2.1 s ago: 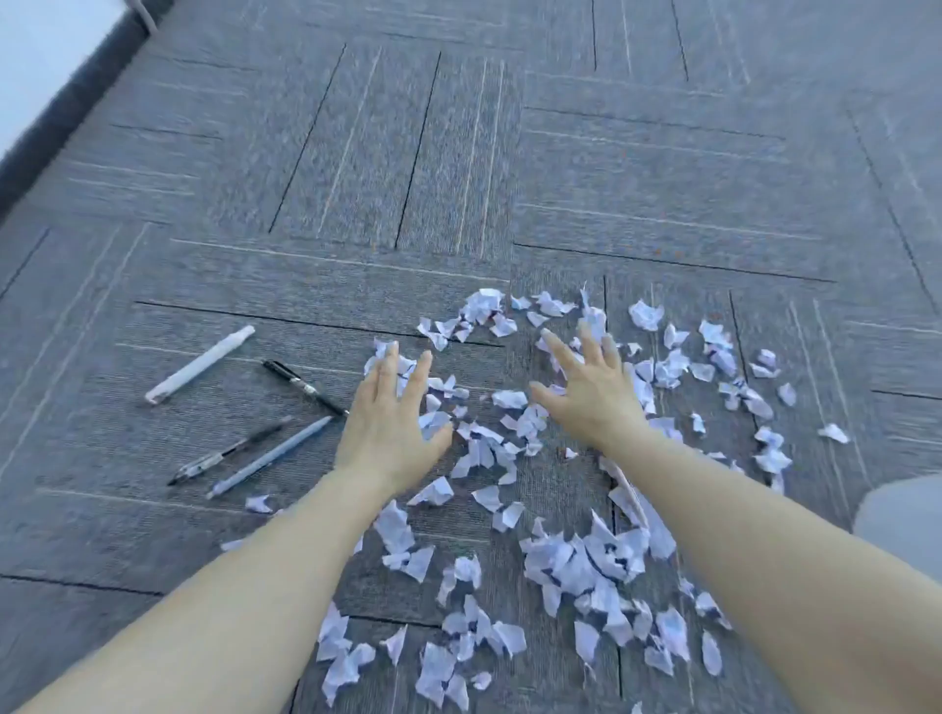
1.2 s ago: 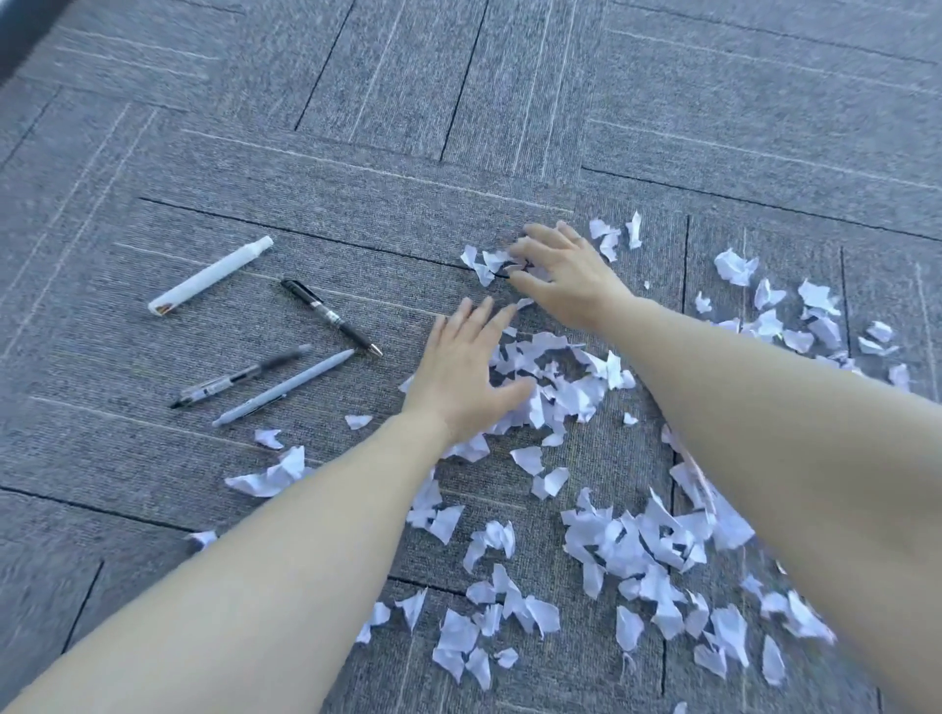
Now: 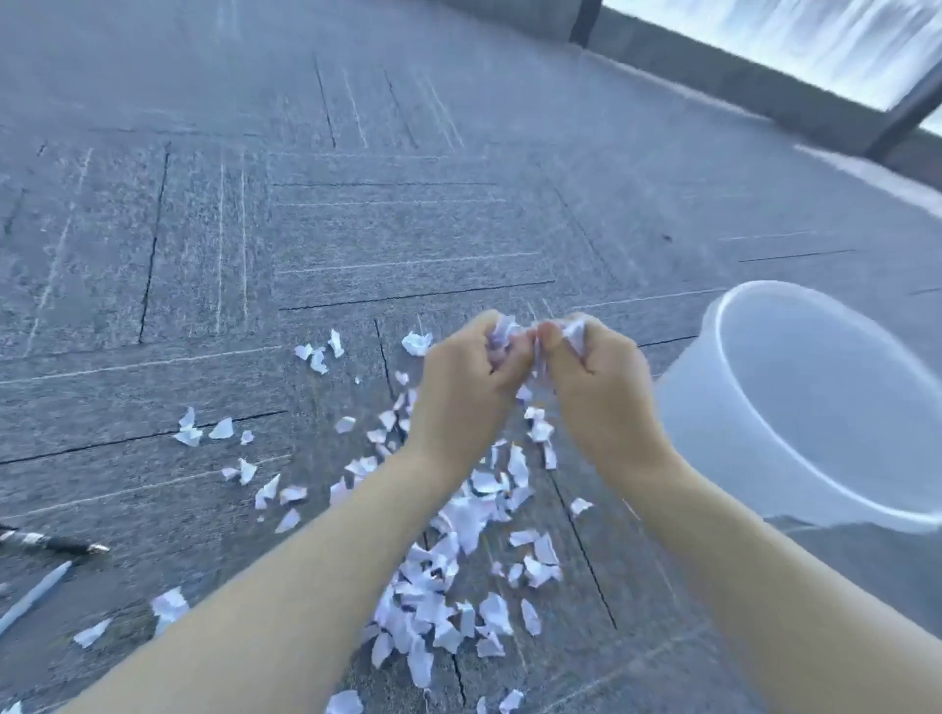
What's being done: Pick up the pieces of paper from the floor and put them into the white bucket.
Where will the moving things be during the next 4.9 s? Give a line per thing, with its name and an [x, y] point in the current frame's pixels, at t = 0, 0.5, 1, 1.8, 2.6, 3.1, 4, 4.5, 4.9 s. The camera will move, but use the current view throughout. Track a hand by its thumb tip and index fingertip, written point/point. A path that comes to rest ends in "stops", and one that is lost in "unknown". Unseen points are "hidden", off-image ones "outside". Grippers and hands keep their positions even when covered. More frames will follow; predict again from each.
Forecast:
handful of paper scraps: [536, 337] [869, 364] hidden hidden hidden hidden hidden hidden hidden
handful of paper scraps: [468, 515] [468, 515] [468, 515] [468, 515] [494, 504] [482, 551] [878, 289] [782, 439] hidden
left hand: [532, 326]/[490, 369] [860, 347]/[861, 383] [683, 288]/[697, 316] [455, 425]/[448, 393] [493, 520]/[465, 489] [492, 596]/[474, 543] [882, 249]/[835, 290] [844, 308]/[857, 357] [656, 292]/[675, 315]
right hand: [543, 319]/[544, 367] [890, 369]/[893, 402] [742, 335]/[720, 319] [477, 403]/[473, 379] [499, 513]/[483, 487] [478, 565]/[479, 512] [879, 262]/[819, 300] [890, 302]/[859, 314] [800, 260]/[731, 304]

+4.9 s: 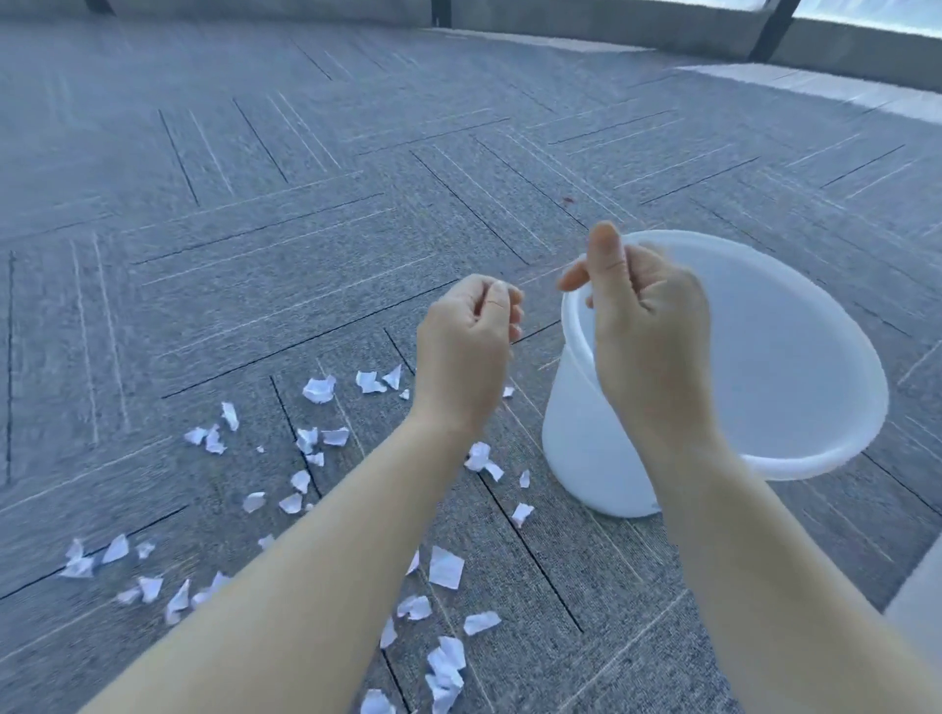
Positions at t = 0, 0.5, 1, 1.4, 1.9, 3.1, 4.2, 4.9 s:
handful of paper scraps: hidden [402, 562] [402, 562] [402, 562] [402, 562] [402, 562] [402, 631] [410, 600]
left hand: [496, 288]/[523, 308] [344, 506]/[303, 470] [325, 498]/[320, 472] [302, 457]/[300, 418] [276, 439]/[268, 399] [318, 488]/[300, 451] [408, 655]/[370, 579] [377, 591]/[365, 637]
right hand: [608, 223]/[563, 286] [444, 458]/[452, 422] [444, 411]/[454, 380] [391, 451]/[385, 417] [336, 424]/[332, 389] [362, 423]/[350, 401] outside/[404, 598] [407, 581]/[416, 597]

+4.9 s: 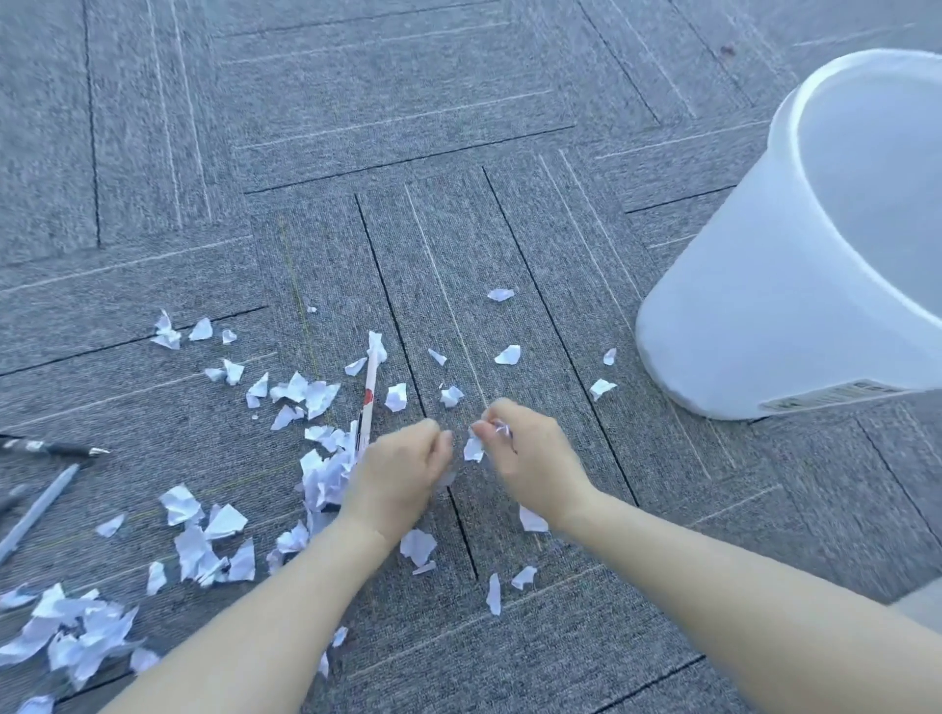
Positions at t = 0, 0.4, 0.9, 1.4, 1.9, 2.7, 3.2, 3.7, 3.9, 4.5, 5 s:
handful of paper scraps: [471, 442] outside [911, 292] hidden hidden hidden hidden hidden hidden hidden hidden
handful of paper scraps: [206, 545] [206, 545] [206, 545] [206, 545] [206, 545] [149, 638] [141, 643] [216, 607] [207, 494] outside [888, 268]
left hand: [446, 424]/[429, 461] outside/[914, 74] outside [379, 367]/[398, 394] [315, 434]/[336, 395] [220, 629]/[205, 574] [226, 622]/[158, 572] [222, 600]/[210, 609] [227, 485]/[216, 531] outside outside
right hand: [476, 422]/[483, 438] outside outside [434, 362]/[415, 362] [378, 464]/[365, 428] [293, 683]/[252, 565] [206, 626]/[178, 542] [267, 572]/[256, 567] [229, 461]/[271, 474] outside outside

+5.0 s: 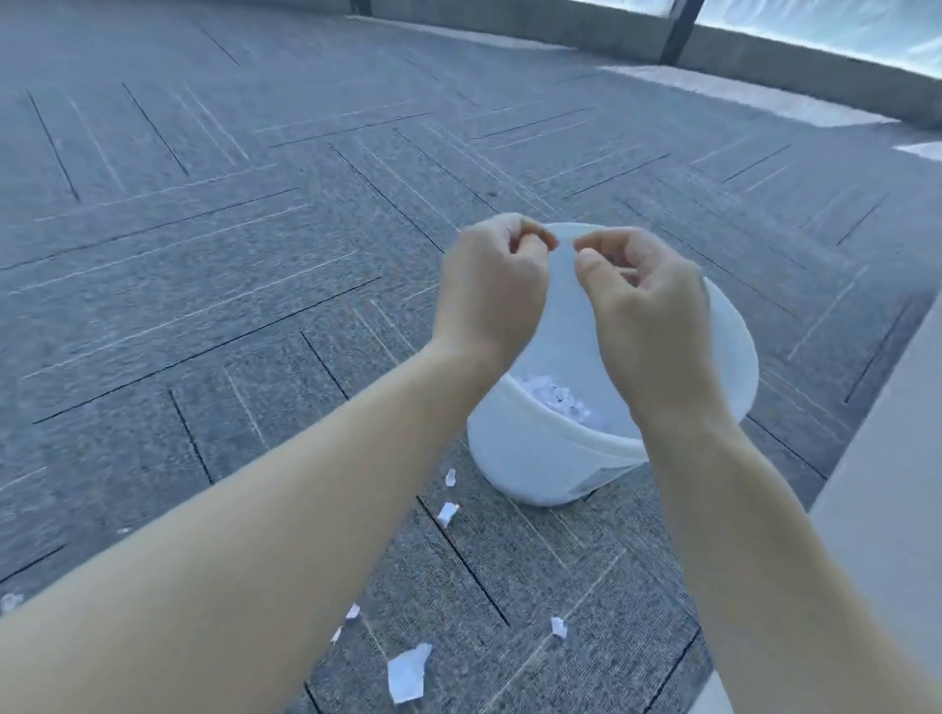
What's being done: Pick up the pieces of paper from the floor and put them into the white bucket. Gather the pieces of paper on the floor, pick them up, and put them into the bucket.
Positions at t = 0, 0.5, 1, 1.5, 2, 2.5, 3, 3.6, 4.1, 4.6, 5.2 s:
pink pen: [163, 651] [163, 651] [163, 651] [163, 651] [163, 651] [170, 643] outside outside stops
left hand: [530, 243]/[563, 252] [36, 610]/[54, 563] [141, 649]/[128, 600] outside/[132, 667] outside [162, 665]/[150, 679] outside outside outside outside outside
right hand: [586, 246]/[571, 241] [209, 567]/[195, 533] [215, 567]/[185, 543] [189, 588]/[178, 548] [250, 630]/[249, 635] [254, 652]/[235, 593] outside/[88, 664] [12, 690]/outside [5, 603]/outside [0, 657]/outside outside

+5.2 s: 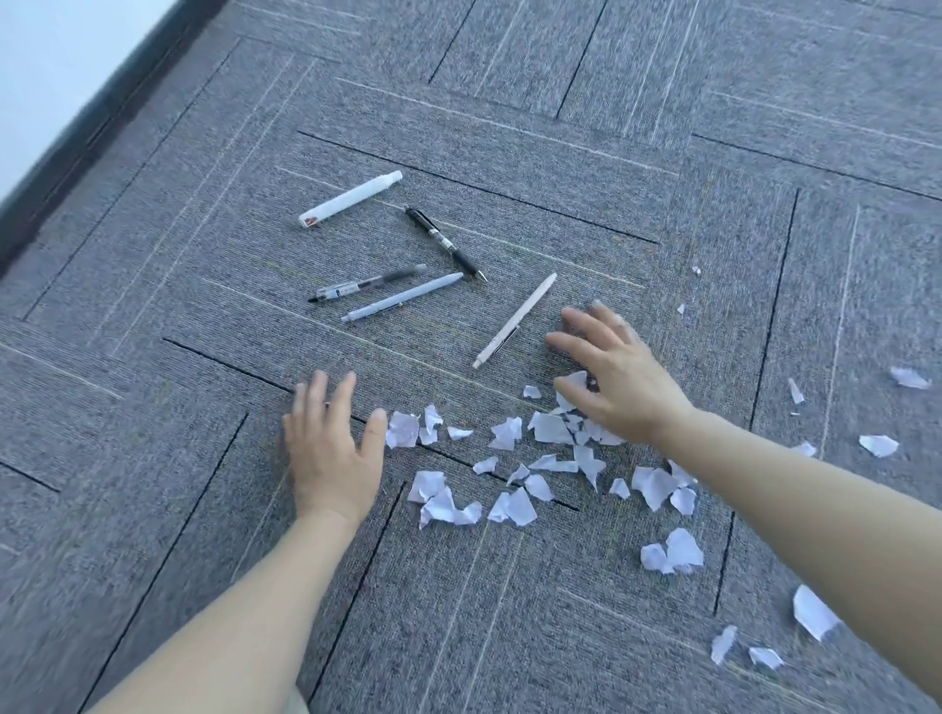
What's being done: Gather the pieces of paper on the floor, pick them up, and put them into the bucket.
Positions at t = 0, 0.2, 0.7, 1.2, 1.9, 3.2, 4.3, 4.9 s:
handful of paper scraps: [537, 449] [531, 449] [583, 443] [575, 453] [609, 459] outside hidden hidden
left hand: [378, 406]/[349, 371] [476, 460]/[455, 406] [588, 470]/[579, 390] [546, 489]/[520, 408] [626, 461]/[619, 408] outside [888, 476]/[907, 429] [847, 517]/[836, 433]
right hand: [553, 375]/[546, 329] [569, 423]/[546, 388] [702, 306]/[683, 284] [656, 331]/[640, 298] [618, 477]/[639, 400] unknown

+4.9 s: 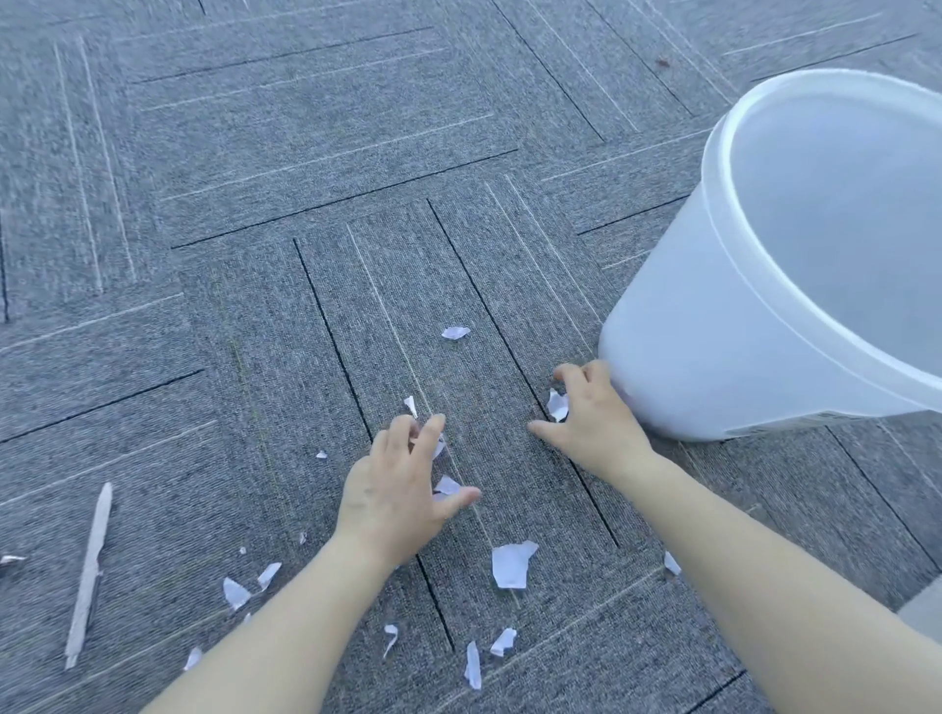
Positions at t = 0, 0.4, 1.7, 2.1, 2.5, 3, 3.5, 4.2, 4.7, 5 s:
small bunch of paper scraps: [443, 468] [445, 476] [393, 500] [383, 499] [263, 521] [221, 570] [228, 554] [272, 541] [238, 562] [218, 607]
small bunch of paper scraps: [558, 403] [548, 404] [438, 491] [437, 494] [395, 468] [321, 457] [333, 459] [382, 481] [393, 475] [432, 511]
left hand: [474, 482]/[436, 417] [456, 471]/[443, 470] [404, 497]/[390, 473] [379, 509]/[389, 497] [262, 518]/[266, 539] [228, 559]/[217, 559] [241, 538]/[237, 546] [302, 529]/[285, 530] [250, 553]/[241, 571] [199, 598]/[220, 598]
right hand: [536, 420]/[556, 380] [543, 406]/[538, 410] [425, 487]/[435, 473] [433, 486]/[442, 486] [395, 467]/[400, 468] [318, 446]/[319, 442] [324, 453]/[323, 465] [359, 492]/[381, 497] [383, 488]/[392, 496] [434, 509]/[432, 505]

